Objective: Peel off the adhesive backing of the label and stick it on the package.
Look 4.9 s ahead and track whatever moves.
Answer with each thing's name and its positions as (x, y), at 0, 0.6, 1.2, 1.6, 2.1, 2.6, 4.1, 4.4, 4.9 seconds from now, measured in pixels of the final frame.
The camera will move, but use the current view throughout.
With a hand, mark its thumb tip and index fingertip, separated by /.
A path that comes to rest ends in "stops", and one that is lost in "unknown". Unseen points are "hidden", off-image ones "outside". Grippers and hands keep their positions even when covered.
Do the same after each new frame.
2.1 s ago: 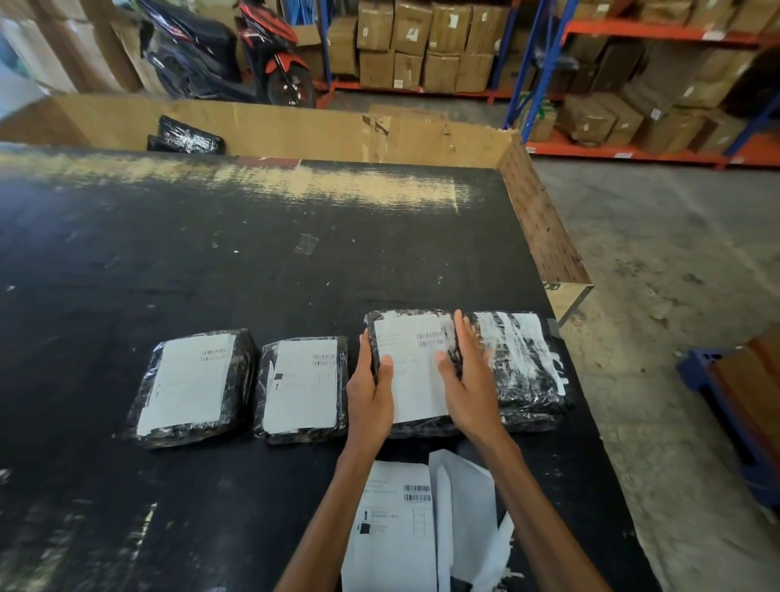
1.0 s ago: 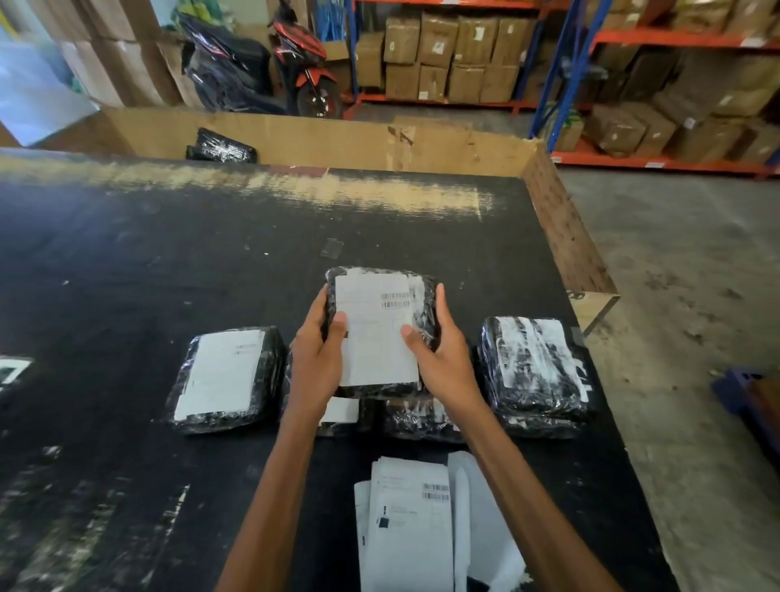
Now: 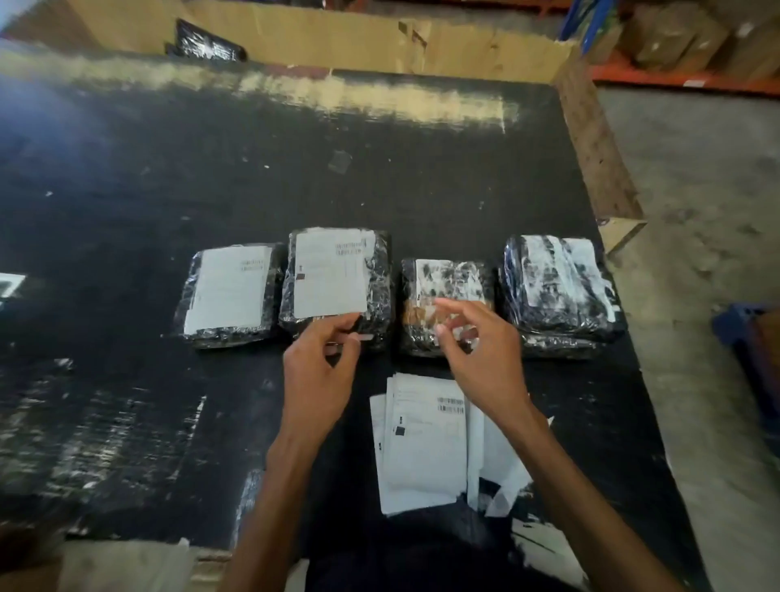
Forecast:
white shipping label: (427, 430) (430, 432) (427, 412) (433, 368) (438, 305) (458, 292) (485, 378) (467, 294) (461, 208)
white label backing paper: hidden hidden hidden hidden hidden hidden (473, 373) (476, 320) (691, 353)
left hand: (350, 335)/(355, 314) (400, 419)/(397, 415) (398, 397)/(391, 402) (413, 352)/(409, 337) (419, 279)/(414, 269) (431, 271)/(425, 260) (454, 321)/(475, 328) (430, 249)/(426, 266) (413, 186)/(414, 188)
right hand: (441, 326)/(434, 300) (454, 415)/(464, 412) (450, 395)/(458, 396) (468, 366)/(463, 366) (495, 355)/(487, 353) (452, 359)/(455, 364) (495, 349)/(499, 351) (508, 367)/(518, 376) (734, 366)/(705, 316)

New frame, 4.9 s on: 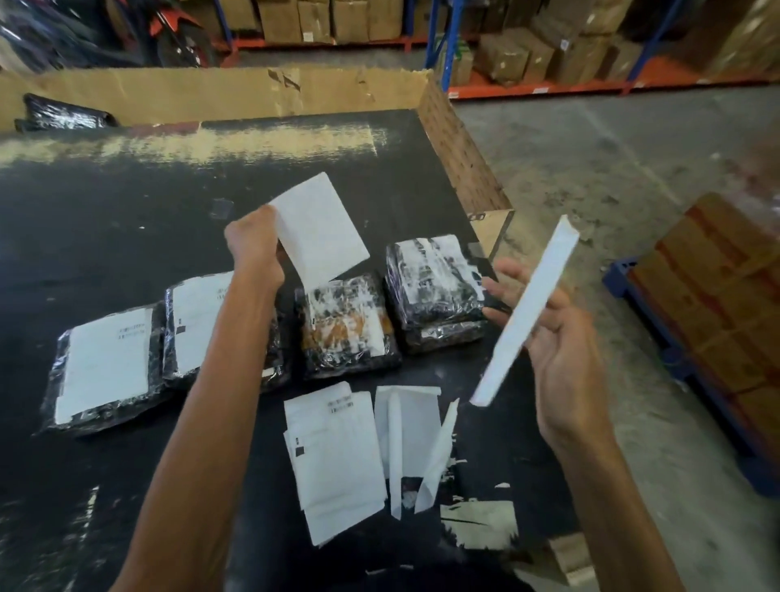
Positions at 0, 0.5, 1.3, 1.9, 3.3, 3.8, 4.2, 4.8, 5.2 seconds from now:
black package with torn label residue: (436, 281) (436, 281) (436, 281) (436, 281) (436, 281) (436, 281) (440, 282) (278, 239) (81, 327)
white shipping label: (319, 229) (341, 303) (389, 292) (441, 248) (439, 273) (439, 273) (438, 277) (277, 231) (79, 319)
white label backing paper: (526, 310) (416, 422) (423, 437) stops
left hand: (273, 218)/(272, 220) (293, 262)/(304, 277) (375, 342)/(350, 301) (414, 241)/(411, 231) (415, 258)/(389, 238) (430, 257)/(409, 237) (423, 267)/(392, 257) (240, 217)/(226, 205) (36, 319)/(40, 306)
right hand: (531, 311)/(498, 277) (403, 434)/(420, 416) (403, 254)/(393, 258) (461, 225)/(461, 222) (459, 260)/(482, 239) (448, 258)/(444, 230) (453, 262)/(471, 236) (295, 215)/(327, 167) (92, 293)/(134, 241)

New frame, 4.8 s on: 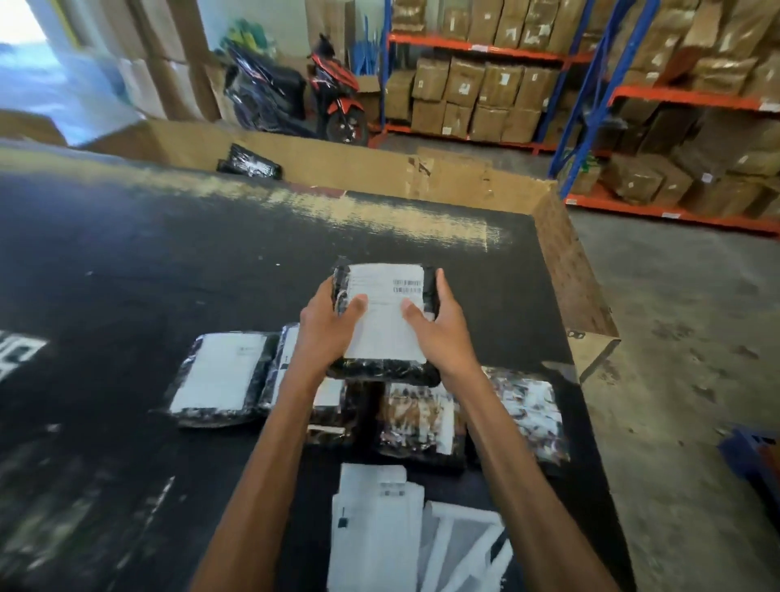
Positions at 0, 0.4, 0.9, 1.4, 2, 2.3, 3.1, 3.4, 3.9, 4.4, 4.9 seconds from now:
black package with torn label residue: (385, 320) (218, 343) (212, 360) stops
white shipping label: (385, 311) (214, 335) (212, 352) stops
white shipping label: (375, 531) (375, 531) (375, 531) (375, 531) (366, 523) (366, 521) (365, 485) (359, 453) (376, 422) (377, 420) (373, 427)
left hand: (361, 293)/(352, 278) (187, 327)/(192, 316) (193, 343)/(171, 315) (346, 484)/(349, 464) (335, 515)/(336, 509) (333, 508)/(335, 498) (361, 483)/(358, 462) (354, 450)/(347, 433) (369, 423)/(364, 407) (369, 417)/(363, 402) (364, 420)/(359, 401)
right hand: (405, 302)/(443, 267) (232, 319)/(272, 285) (238, 346)/(253, 311) (414, 446)/(408, 440) (388, 504)/(402, 504) (389, 503)/(396, 508) (400, 472)/(397, 476) (403, 482)/(398, 483) (389, 485)/(387, 488) (403, 472)/(400, 477) (430, 461)/(424, 460)

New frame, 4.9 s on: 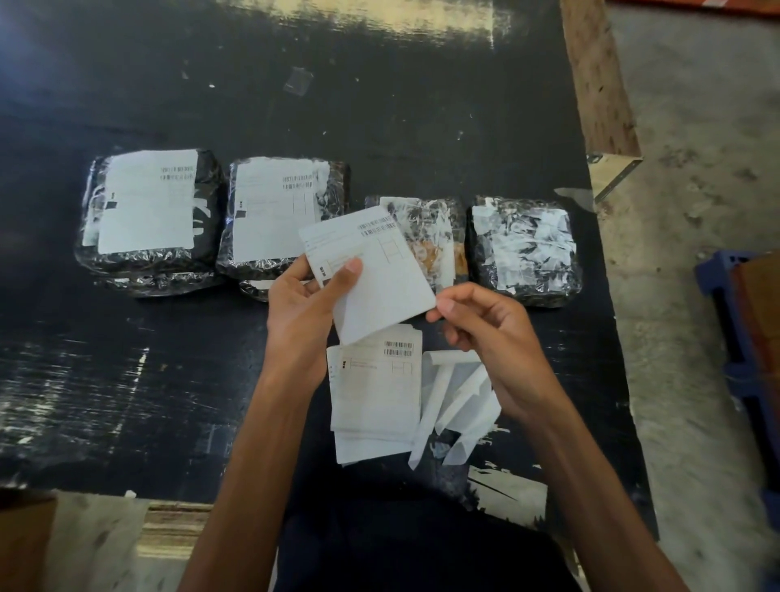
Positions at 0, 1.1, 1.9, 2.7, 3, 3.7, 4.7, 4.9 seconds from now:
white shipping label: (368, 273) (393, 300) (483, 247) (435, 226) (450, 157) (436, 199) (465, 222) (448, 238)
white label backing paper: hidden hidden (491, 243) (525, 261) (682, 220) (475, 433) (484, 415) (484, 415)
left hand: (356, 267)/(348, 245) (381, 280)/(380, 269) (403, 291)/(429, 286) (386, 192)/(385, 222) (389, 128)/(378, 160) (386, 174)/(402, 194) (438, 260)/(397, 213) (415, 230)/(415, 229)
right hand: (441, 305)/(433, 304) (432, 298)/(413, 300) (439, 296)/(440, 299) (586, 282)/(567, 296) (778, 281)/(770, 288) (471, 362)/(491, 364) (485, 208)/(485, 194) (468, 220)/(464, 204)

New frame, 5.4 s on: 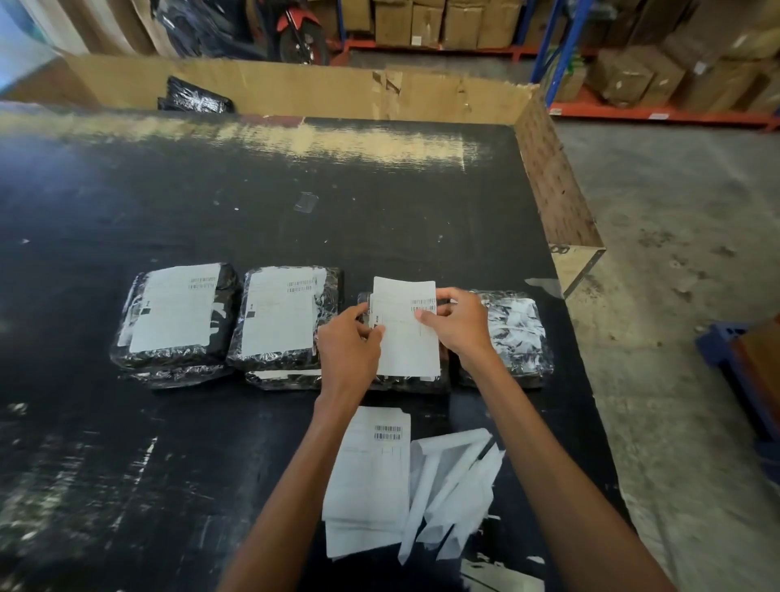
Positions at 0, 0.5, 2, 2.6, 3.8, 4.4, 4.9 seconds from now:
black package with orange tape: (405, 354) (405, 354) (399, 338) (422, 312) (284, 289) stops
white shipping label: (405, 327) (403, 330) (399, 331) (425, 305) (286, 282) stops
white shipping label: (369, 465) (369, 465) (369, 465) (369, 465) (369, 465) (364, 462) (359, 442)
left hand: (378, 325)/(366, 309) (377, 329)/(370, 312) (388, 323)/(353, 305) (393, 286)/(363, 259) (241, 271)/(225, 244) (328, 451)/(328, 454) (329, 442)/(324, 428)
right hand: (416, 314)/(427, 300) (414, 318)/(428, 305) (413, 332)/(445, 310) (444, 306)/(448, 292) (329, 293)/(359, 258) (391, 442)/(400, 441) (381, 427)/(396, 424)

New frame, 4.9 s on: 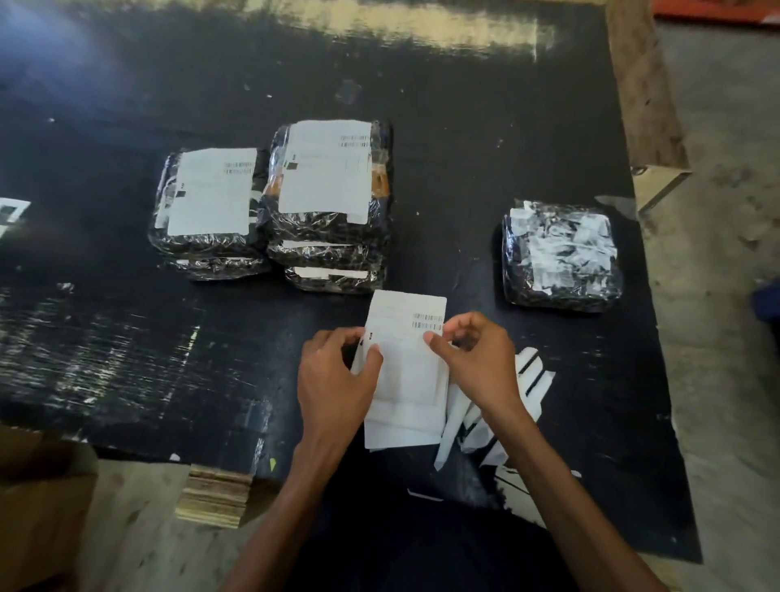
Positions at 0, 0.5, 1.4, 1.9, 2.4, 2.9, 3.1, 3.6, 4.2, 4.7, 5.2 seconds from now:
white shipping label: (405, 347) (446, 324) (494, 204) (494, 209) (493, 219) (490, 224) (487, 224) (494, 232) (541, 256) (533, 293) (503, 222)
white label backing paper: hidden hidden hidden hidden hidden hidden hidden hidden hidden (547, 296) (535, 240)
left hand: (374, 344)/(368, 330) (431, 316)/(428, 297) (480, 194)/(481, 179) (481, 195)/(481, 180) (482, 208)/(482, 195) (478, 213)/(484, 202) (476, 212)/(481, 202) (479, 228)/(489, 220) (523, 258)/(507, 248) (515, 254)/(534, 259) (464, 200)/(462, 224)
right hand: (427, 335)/(443, 334) (476, 300)/(472, 303) (563, 267)/(549, 266) (559, 275)/(550, 274) (555, 274)/(545, 278) (553, 273)/(535, 271) (547, 272)/(536, 274) (535, 266)/(521, 269) (551, 251)/(546, 261) (539, 257)/(540, 262) (554, 262)/(550, 272)

